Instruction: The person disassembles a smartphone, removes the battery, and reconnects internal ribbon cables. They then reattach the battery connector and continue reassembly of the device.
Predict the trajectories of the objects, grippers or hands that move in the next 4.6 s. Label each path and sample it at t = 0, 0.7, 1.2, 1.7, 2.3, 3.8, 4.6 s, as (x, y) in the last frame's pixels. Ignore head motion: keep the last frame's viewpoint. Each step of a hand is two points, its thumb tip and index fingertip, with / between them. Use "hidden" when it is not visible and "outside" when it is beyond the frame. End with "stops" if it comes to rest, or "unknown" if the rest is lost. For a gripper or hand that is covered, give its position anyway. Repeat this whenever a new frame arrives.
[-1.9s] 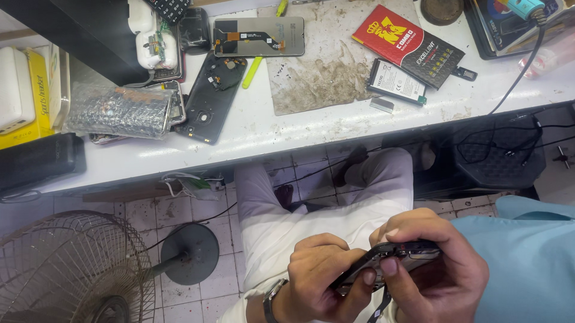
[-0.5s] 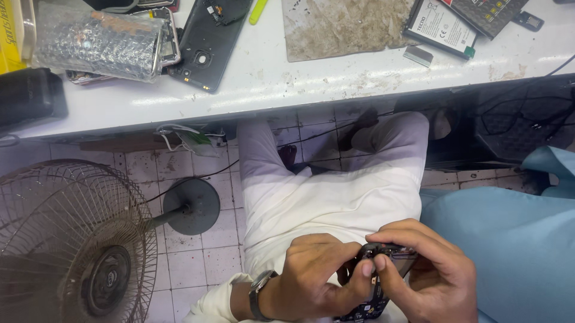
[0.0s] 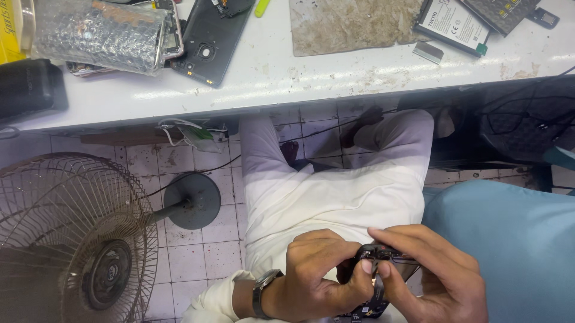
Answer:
black disassembled smartphone: (377, 274) (369, 257) (369, 254) (374, 252) (383, 254) (390, 258) (393, 260)
left hand: (367, 263)/(359, 259) (371, 266)/(367, 246) (364, 268)/(366, 241) (365, 268)/(370, 249) (365, 277)/(375, 248) (369, 282)/(374, 252) (366, 282)/(374, 254)
right hand: (374, 263)/(373, 229) (375, 244)/(388, 243) (376, 241)/(390, 238) (379, 242)/(392, 239) (382, 253)/(395, 250) (393, 260)/(403, 264) (388, 266)/(407, 269)

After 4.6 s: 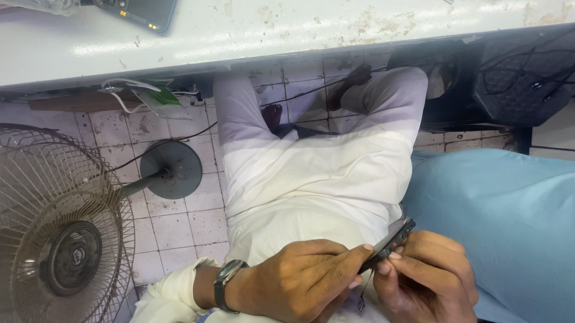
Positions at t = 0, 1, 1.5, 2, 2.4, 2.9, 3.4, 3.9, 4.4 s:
black disassembled smartphone: (385, 249) (381, 254) (378, 253) (378, 257) (369, 263) (364, 269) (365, 267) (364, 269) (356, 271)
left hand: (354, 275)/(365, 245) (356, 268)/(368, 247) (356, 269)/(366, 245) (354, 271)/(368, 245) (366, 271)/(361, 256) (363, 269)/(352, 258) (360, 270)/(348, 262) (361, 272)/(349, 262) (355, 273)/(348, 262)
right hand: (379, 254)/(400, 257) (388, 252)/(385, 231) (378, 253)/(377, 232) (372, 249)/(379, 236) (367, 263)/(370, 243) (360, 268)/(367, 245) (368, 269)/(368, 247) (363, 271)/(364, 249) (357, 275)/(357, 252)

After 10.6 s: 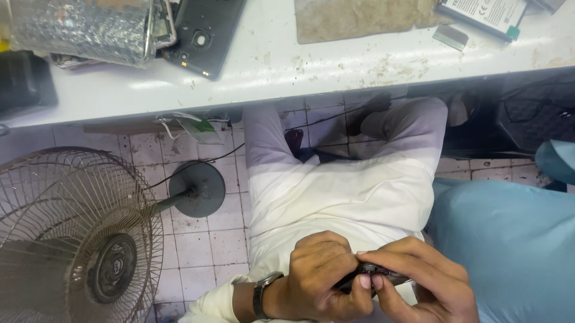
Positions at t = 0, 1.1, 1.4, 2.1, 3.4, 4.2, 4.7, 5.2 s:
black disassembled smartphone: (370, 272) (372, 281) (365, 285) (372, 273) (368, 253) (362, 255) (365, 251) (365, 251)
left hand: (367, 273)/(352, 277) (364, 280)/(357, 276) (365, 285)/(353, 283) (372, 275)/(360, 265) (370, 258)/(362, 246) (363, 258)/(377, 222) (355, 231)/(391, 209) (356, 239)/(389, 215)
right hand: (372, 279)/(367, 253) (370, 280)/(370, 260) (373, 284)/(369, 262) (375, 277)/(372, 250) (373, 254)/(382, 255) (373, 234)/(384, 227) (368, 237)/(383, 233) (371, 240)/(386, 235)

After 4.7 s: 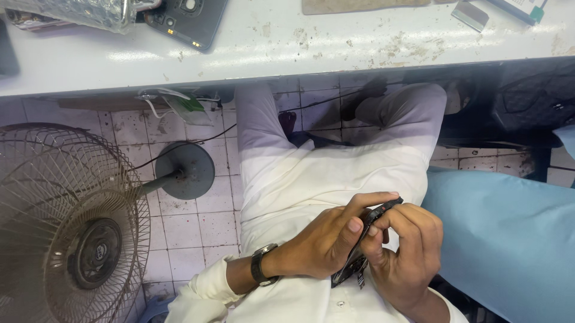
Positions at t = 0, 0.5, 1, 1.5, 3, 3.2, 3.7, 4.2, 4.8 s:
black disassembled smartphone: (364, 237) (364, 237) (368, 235) (373, 231) (380, 238) (380, 237) (374, 236) (371, 236) (378, 234)
left hand: (356, 218)/(391, 194) (357, 226)/(389, 200) (357, 231)/(392, 196) (358, 239)/(390, 200) (370, 247)/(393, 222) (367, 243)/(392, 228) (367, 233)/(384, 226) (365, 221)/(390, 214) (367, 230)/(383, 232)
right hand: (367, 223)/(382, 219) (369, 226)/(385, 221) (376, 228)/(386, 221) (379, 233)/(388, 226) (386, 248)/(386, 224) (386, 250)/(387, 228) (381, 236)/(386, 215) (385, 237)/(383, 212) (387, 239)/(384, 224)

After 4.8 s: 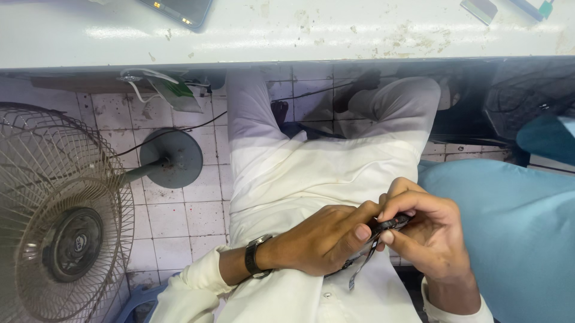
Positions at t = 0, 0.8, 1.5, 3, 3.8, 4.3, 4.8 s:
black disassembled smartphone: (376, 231) (373, 233) (399, 231) (502, 223) (508, 215) (497, 203) (496, 211)
left hand: (367, 229)/(380, 229) (363, 226)/(383, 201) (393, 263)/(426, 194) outside/(553, 144) outside/(540, 152) outside/(556, 173) (467, 318)/(542, 175)
right hand: (384, 236)/(382, 221) (379, 236)/(386, 204) (401, 219)/(424, 226) (424, 257)/(495, 210) (439, 260)/(514, 217) (441, 234)/(488, 203) (459, 221)/(494, 218)

